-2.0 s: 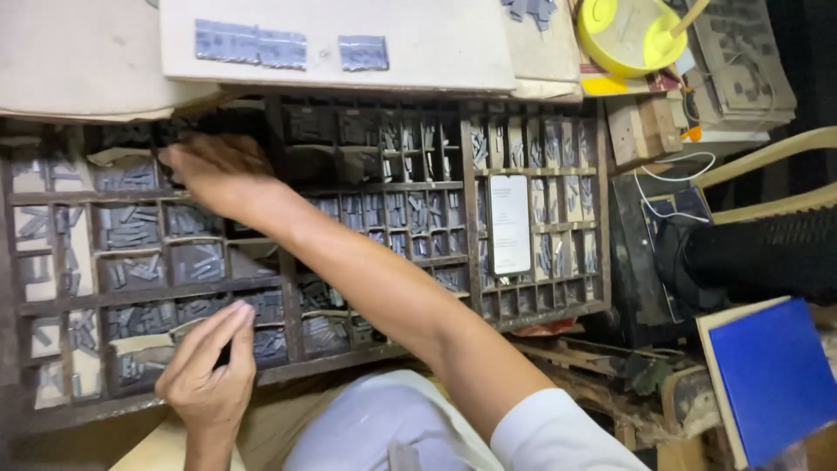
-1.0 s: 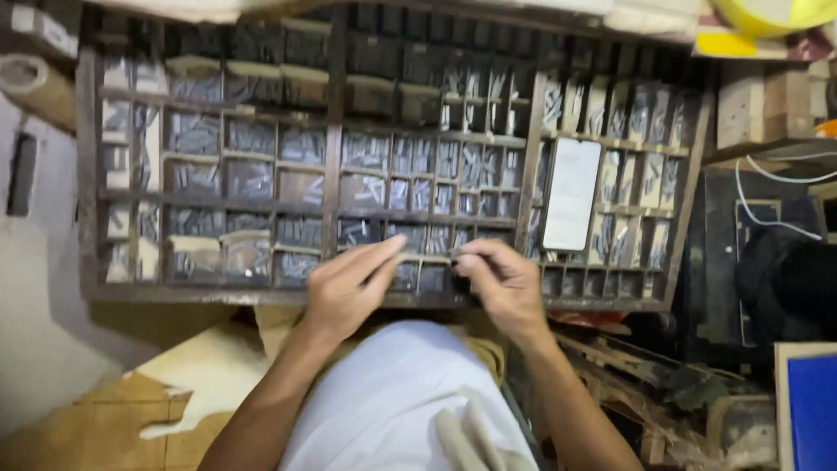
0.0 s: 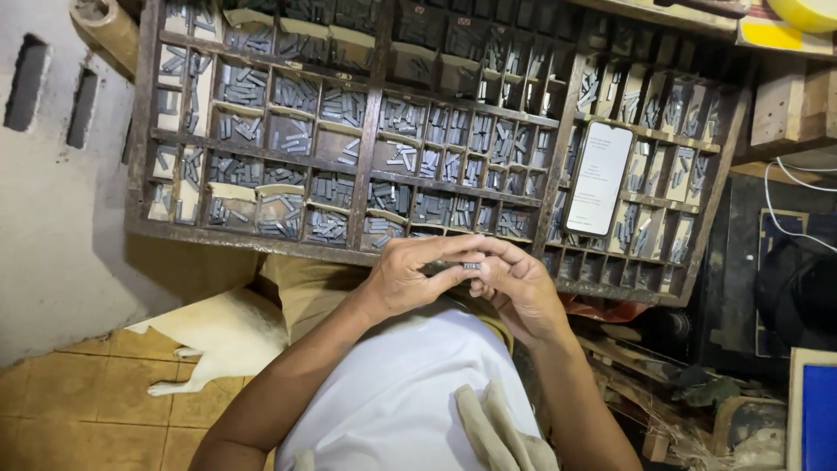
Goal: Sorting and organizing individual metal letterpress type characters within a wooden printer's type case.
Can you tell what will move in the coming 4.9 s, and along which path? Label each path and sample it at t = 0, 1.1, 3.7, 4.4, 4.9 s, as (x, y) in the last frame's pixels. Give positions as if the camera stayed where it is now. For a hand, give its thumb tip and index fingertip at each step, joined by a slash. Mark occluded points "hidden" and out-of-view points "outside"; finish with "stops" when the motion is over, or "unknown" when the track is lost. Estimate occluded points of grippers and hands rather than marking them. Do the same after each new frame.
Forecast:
short row of metal type: (472, 266) (464, 255) hidden (558, 234) (491, 254)
yellow gooseneck desk lamp: (808, 12) (808, 12) outside outside outside
left hand: (471, 269)/(479, 235) (468, 261)/(472, 227) (760, 76)/outside (554, 248)/(576, 199) (491, 261)/(501, 214)
right hand: (482, 267)/(475, 242) (477, 267)/(471, 255) outside (584, 272)/(583, 264) (502, 265)/(505, 249)

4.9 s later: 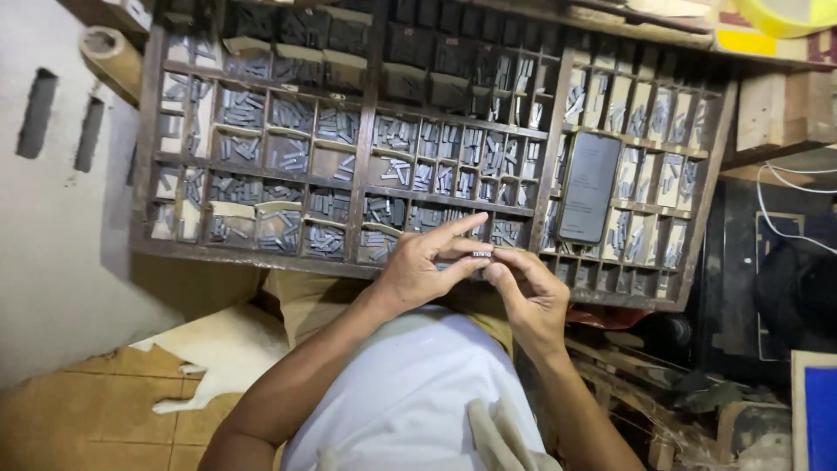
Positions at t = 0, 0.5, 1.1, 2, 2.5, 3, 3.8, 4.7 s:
short row of metal type: (481, 254) (481, 253) (486, 262) (484, 261) (493, 255) (467, 230) (465, 232) (464, 249)
left hand: (481, 260)/(488, 214) (482, 256)/(491, 214) (485, 265)/(494, 226) (488, 245)/(490, 236) (489, 259)/(489, 242) (466, 243)/(462, 225) (465, 252)/(461, 223) (470, 257)/(467, 228)
right hand: (493, 265)/(496, 249) (490, 261)/(491, 250) (498, 270)/(499, 257) (479, 272)/(501, 243) (480, 273)/(501, 243) (567, 203)/(619, 188) (567, 190)/(637, 173) (625, 227)/(628, 215)

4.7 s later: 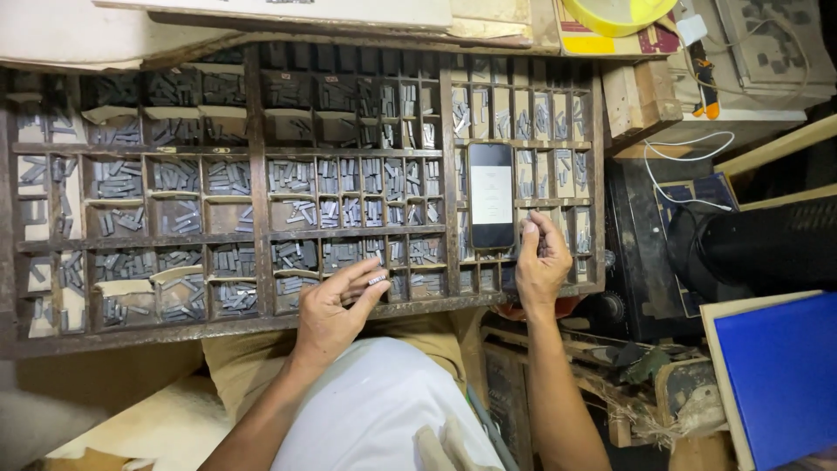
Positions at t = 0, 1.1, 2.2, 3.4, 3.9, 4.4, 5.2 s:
short row of metal type: (378, 279) (376, 264) (419, 275) (397, 281) (372, 232) outside outside
left hand: (385, 285)/(377, 258) (383, 274)/(374, 245) (404, 276)/(414, 251) (387, 284)/(394, 251) (352, 269)/(319, 223) (251, 215)/(209, 175) (248, 56)/outside
right hand: (532, 225)/(532, 213) (498, 217)/(504, 168) (416, 281)/(424, 258) (399, 292)/(408, 268) (361, 230)/(363, 222) outside outside

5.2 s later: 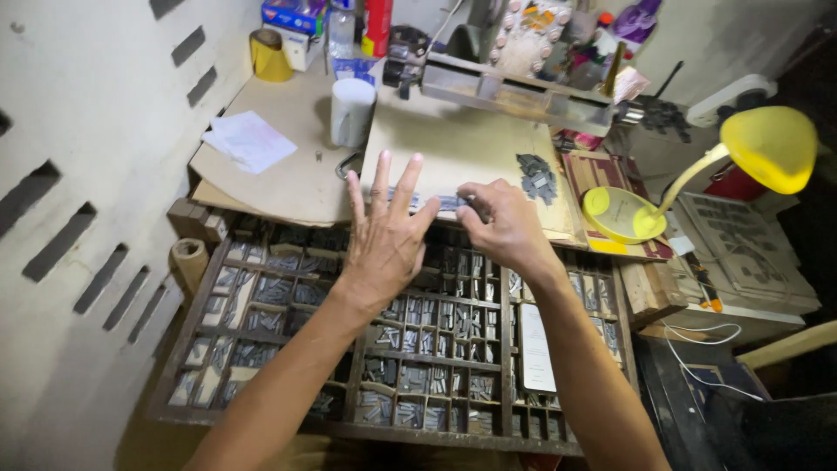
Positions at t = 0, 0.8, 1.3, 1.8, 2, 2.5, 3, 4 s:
flat metal spacer: hidden (538, 184) (470, 196) hidden hidden hidden hidden hidden
left hand: (413, 234)/(433, 205) (421, 234)/(435, 203) (423, 233)/(438, 201) (426, 234)/(443, 198) (428, 236)/(443, 197) (433, 238)/(437, 198) (367, 245)/(357, 197) (257, 372)/(263, 356)
right hand: (461, 212)/(455, 197) (538, 186)/(542, 184) (467, 215)/(459, 183) (456, 211)/(451, 204) (455, 211)/(463, 218) (459, 213)/(455, 199) (456, 212)/(447, 179) (443, 391)/(438, 387)

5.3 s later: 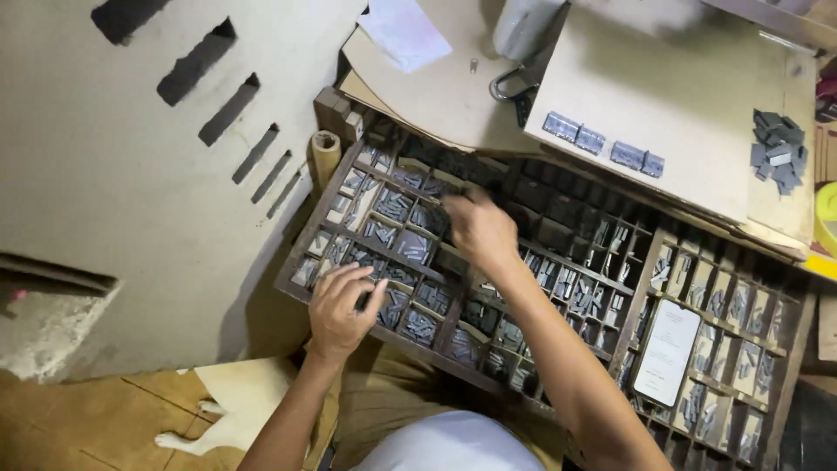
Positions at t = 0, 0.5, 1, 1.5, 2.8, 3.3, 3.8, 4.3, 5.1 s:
small metal type piece: hidden (402, 158) (523, 322) (532, 365) (391, 368) (386, 366) (399, 339) (453, 334) (400, 365)
small metal type piece: hidden hidden hidden hidden hidden (374, 302) (439, 326) (467, 332) (432, 339)
left hand: (384, 281)/(373, 290) (378, 278)/(368, 289) (451, 313)/(455, 307) (517, 378)/(531, 373) (378, 378)/(393, 370) (373, 374)/(388, 365) (399, 343)/(406, 334) (449, 339)/(456, 326) (394, 373)/(407, 358)
right hand: (450, 215)/(443, 207) (410, 181)/(412, 173) (526, 326)/(527, 309) (530, 375)/(538, 349) (386, 306)/(385, 312) (378, 301)/(386, 307) (444, 330)/(440, 325) (480, 332)/(475, 320) (430, 347)/(428, 345)

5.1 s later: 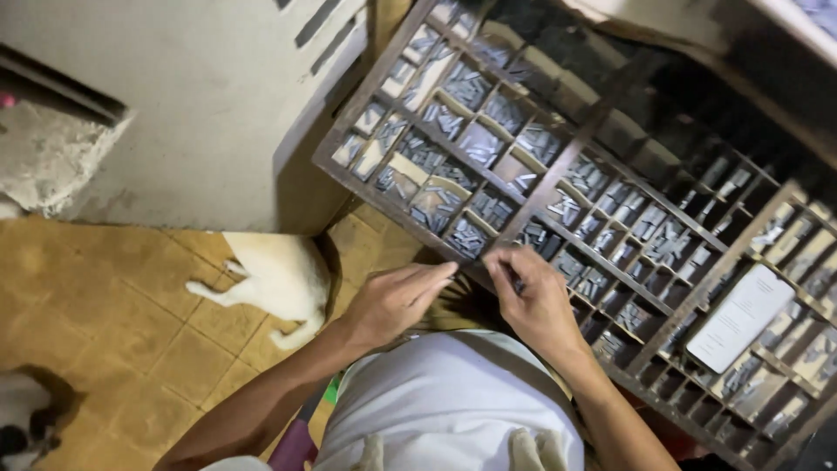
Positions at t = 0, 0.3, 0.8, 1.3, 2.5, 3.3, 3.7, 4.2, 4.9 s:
small metal type piece: (451, 275) (422, 267) (418, 265) (423, 267) stops
small metal type piece: (492, 254) (451, 208) hidden hidden hidden hidden hidden hidden hidden
left hand: (443, 282)/(461, 269) (417, 272)/(430, 258) (411, 273)/(423, 263) (417, 276)/(428, 266) stops
right hand: (487, 263)/(485, 259) (452, 226)/(445, 219) (457, 252)/(438, 234) (470, 207)/(457, 201) (443, 193)/(443, 194) (484, 202)/(486, 194) (460, 228)/(462, 221) (452, 219)/(447, 212) (444, 228)/(438, 221)

